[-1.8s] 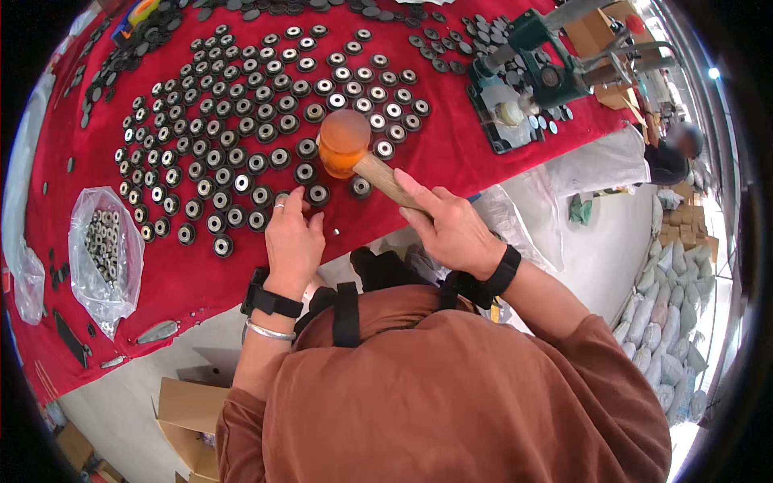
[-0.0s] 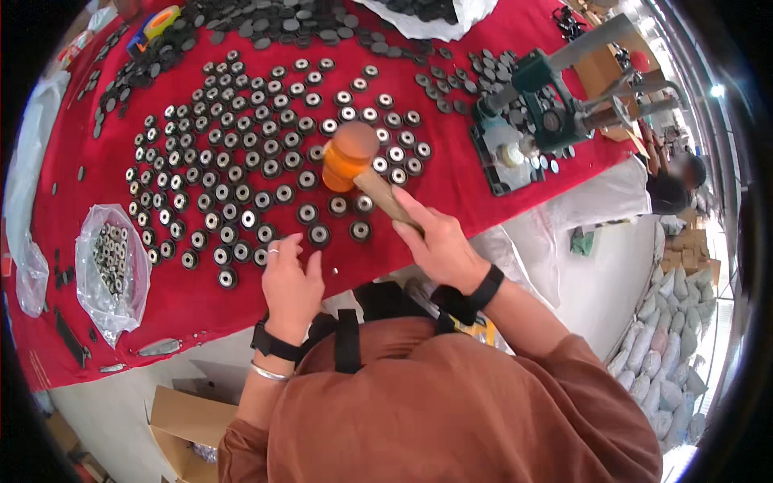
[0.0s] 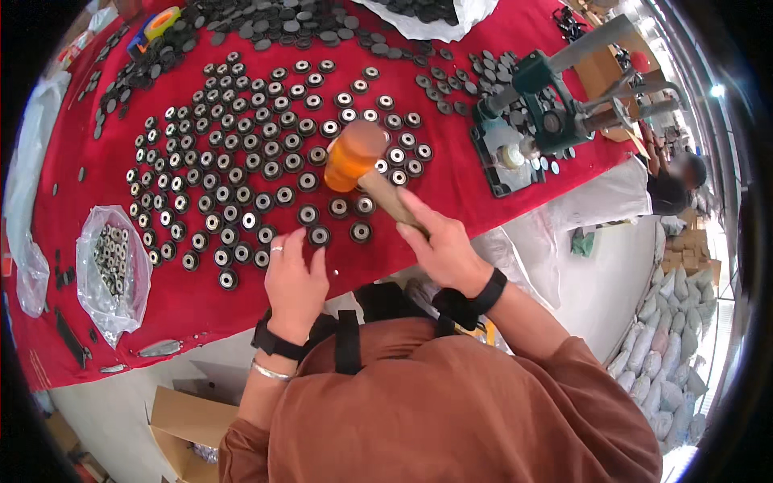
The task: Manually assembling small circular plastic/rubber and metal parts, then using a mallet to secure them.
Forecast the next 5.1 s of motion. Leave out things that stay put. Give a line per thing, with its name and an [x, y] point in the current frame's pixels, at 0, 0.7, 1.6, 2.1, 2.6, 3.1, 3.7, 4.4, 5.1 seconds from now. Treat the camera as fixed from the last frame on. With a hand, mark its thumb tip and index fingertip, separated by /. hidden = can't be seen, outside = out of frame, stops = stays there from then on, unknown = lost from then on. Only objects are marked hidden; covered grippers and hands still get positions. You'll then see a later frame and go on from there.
orange mallet with wooden handle: [371, 180] [395, 131] [333, 113] [308, 102] [313, 129] [308, 177] [322, 230] [412, 188] [451, 152]
left hand: [319, 252]/[303, 233] [358, 220]/[334, 180] [353, 252]/[324, 210] [350, 246]/[325, 208] [351, 246]/[326, 209] [345, 264]/[340, 255] [297, 280]/[287, 274] [335, 223]/[297, 182] [395, 187]/[355, 140]
right hand: [403, 230]/[404, 186] [425, 195]/[423, 158] [375, 155]/[366, 118] [351, 142]/[340, 104] [366, 184]/[351, 137] [359, 217]/[340, 178] [380, 262]/[357, 224] [448, 238]/[444, 201] [480, 198]/[476, 167]

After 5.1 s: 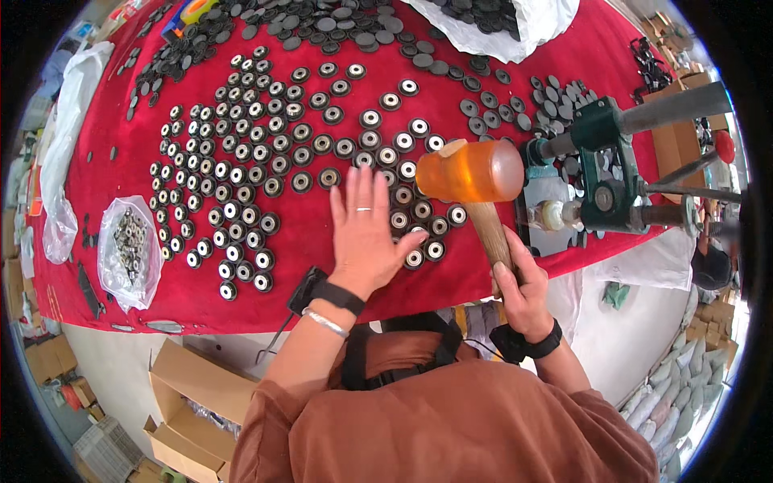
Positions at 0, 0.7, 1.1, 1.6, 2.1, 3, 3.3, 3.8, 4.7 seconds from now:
orange mallet with wooden handle: [479, 205] [474, 185] [458, 178] [457, 180] [459, 176] [472, 172] [402, 59] [361, 35] [469, 74]
black disc with metal center: [356, 71] [356, 71] [356, 71] [356, 71] [356, 71] [356, 71] [356, 71] [356, 71] [401, 69]
left hand: [411, 230]/[373, 173] [381, 191]/[349, 143] [363, 144]/[334, 105] [366, 136]/[339, 97] [395, 158]/[370, 108] [369, 92]/[336, 59] [365, 100]/[321, 61] [356, 103]/[300, 55] [411, 130]/[386, 75]
right hand: [498, 267]/[504, 229] [497, 249]/[500, 210] [479, 245]/[485, 205] [475, 246]/[482, 209] [477, 238]/[484, 203] [490, 230]/[496, 195] [438, 126]/[441, 81] [393, 90]/[392, 56] [496, 141]/[504, 110]

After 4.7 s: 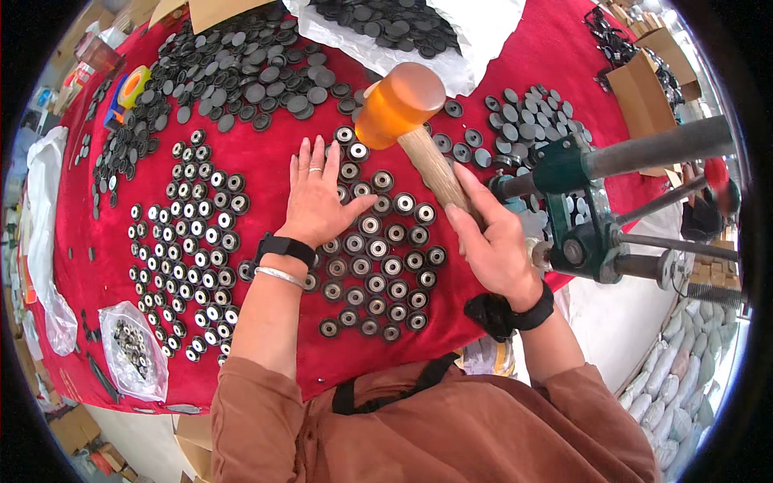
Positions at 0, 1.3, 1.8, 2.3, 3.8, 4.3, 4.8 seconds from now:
orange mallet with wooden handle: [414, 139] [409, 178] [446, 204] [458, 220] [445, 296] [409, 255] [404, 263]
left hand: [367, 197]/[331, 141] [354, 352]/[325, 314] unknown
right hand: [452, 213]/[458, 170] [444, 238]/[447, 195] [476, 271]/[479, 229] [480, 277]/[489, 238] [462, 354]/[472, 332] [439, 313]/[445, 277] [431, 322]/[439, 281]

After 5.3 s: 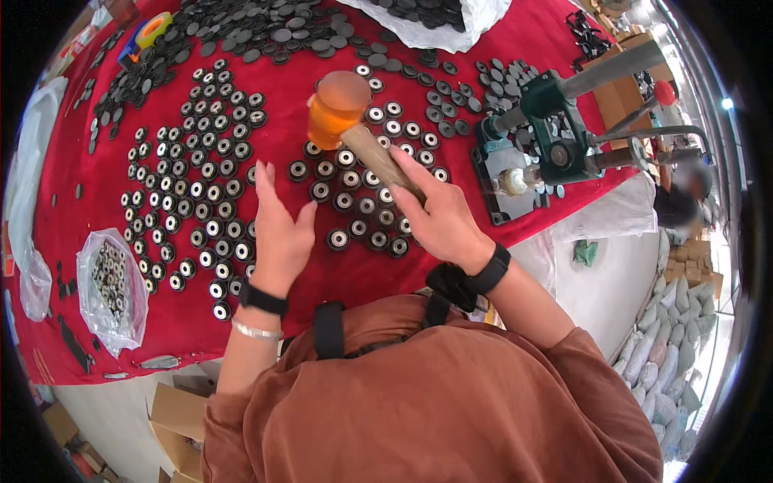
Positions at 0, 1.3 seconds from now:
orange mallet with wooden handle: [356, 136] [277, 192]
left hand: [311, 206]/[267, 163] [280, 308]/[262, 301]
right hand: [396, 194]/[396, 150] [334, 246]/[318, 197]

